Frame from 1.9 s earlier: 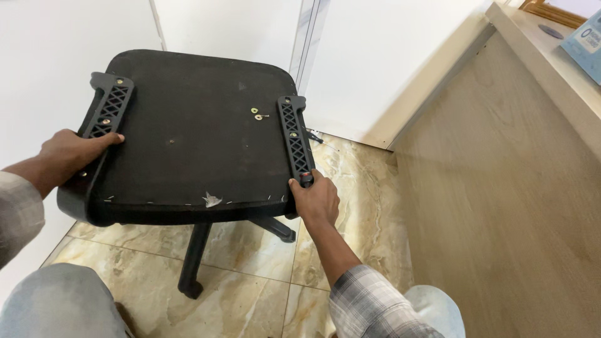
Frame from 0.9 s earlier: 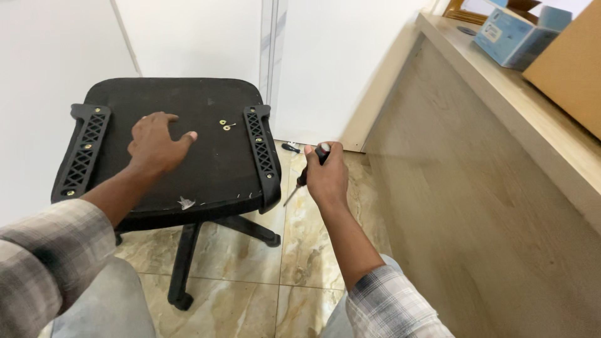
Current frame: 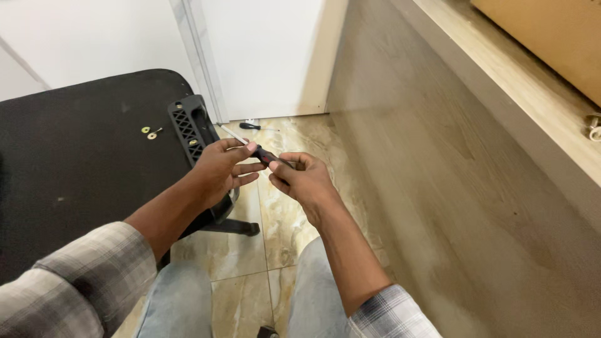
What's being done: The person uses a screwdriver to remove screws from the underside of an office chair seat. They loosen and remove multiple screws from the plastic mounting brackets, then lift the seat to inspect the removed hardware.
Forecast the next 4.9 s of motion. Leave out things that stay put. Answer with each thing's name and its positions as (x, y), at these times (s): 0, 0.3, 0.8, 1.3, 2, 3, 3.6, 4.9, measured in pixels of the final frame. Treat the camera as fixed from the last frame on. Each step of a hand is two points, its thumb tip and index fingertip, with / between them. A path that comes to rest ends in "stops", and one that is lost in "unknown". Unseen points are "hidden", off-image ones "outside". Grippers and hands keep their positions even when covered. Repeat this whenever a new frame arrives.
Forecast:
screwdriver with red and black handle: (263, 155) (300, 140) (337, 62) (339, 13) outside outside (419, 2) (476, 157)
left hand: (252, 144)/(252, 147) (289, 123)/(284, 132) (294, 59)/(297, 81) (277, 21)/(279, 45) outside/(300, 14) outside (293, 26)/(295, 52) (353, 161)/(354, 171)
right hand: (274, 164)/(280, 159) (305, 154)/(306, 146) (340, 77)/(343, 72) (359, 7)/(346, 26) outside/(358, 4) outside outside/(414, 26) (463, 169)/(474, 177)

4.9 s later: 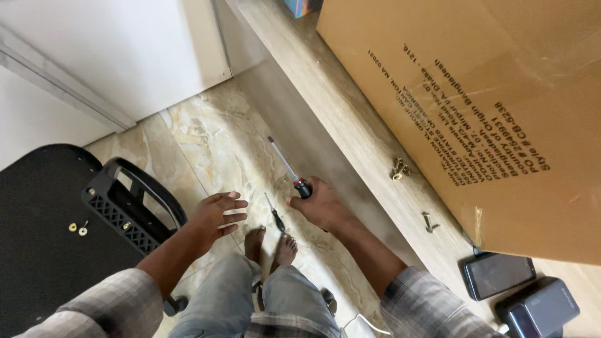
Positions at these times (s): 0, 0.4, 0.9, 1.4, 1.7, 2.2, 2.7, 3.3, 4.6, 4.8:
screwdriver with red and black handle: (300, 186) (299, 232) (294, 223) (290, 226) (295, 226) (292, 220) (291, 217) (281, 224) (200, 271) (199, 256)
screwdriver with plain black handle: (277, 219) (277, 219) (277, 219) (277, 219) (277, 219) (277, 219) (273, 219) hidden (209, 313) (209, 294)
left hand: (233, 201)/(239, 197) (219, 242)/(226, 240) (239, 222)/(245, 221) (266, 238)/(263, 235) (261, 246)/(252, 238) (256, 251)/(255, 250) (250, 246)/(248, 247) (251, 237)/(248, 234) (93, 324)/(101, 309) (86, 313)/(90, 301)
right hand: (290, 201)/(302, 195) (290, 244)/(293, 244) (286, 233)/(288, 231) (288, 233)/(287, 229) (291, 235)/(291, 232) (284, 229)/(286, 227) (282, 226)/(283, 224) (271, 232)/(271, 227) (183, 289)/(182, 273) (179, 271)/(185, 262)

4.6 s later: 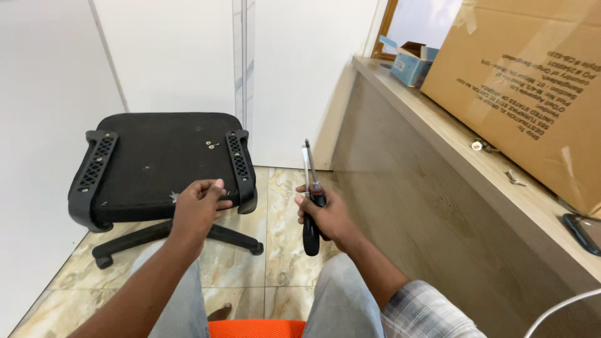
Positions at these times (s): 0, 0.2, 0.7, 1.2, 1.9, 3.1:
black office chair with upturned seat: (164, 164) (164, 164) (176, 137) (177, 141) (161, 148) (158, 163)
screwdriver with red and black handle: (317, 194) (324, 180) (274, 178) (293, 182) (289, 168) (253, 156)
screwdriver with plain black handle: (311, 230) (316, 217) (275, 204) (293, 212) (285, 206) (247, 194)
left hand: (220, 182)/(223, 185) (201, 193)/(201, 195) (161, 172)/(163, 193) (177, 179)/(168, 200) (162, 194)/(158, 209) (142, 210)/(146, 223)
right hand: (298, 200)/(298, 194) (302, 185)/(307, 185) (259, 184)/(260, 180) (275, 187)/(277, 183) (267, 173)/(270, 169) (230, 162)/(233, 157)

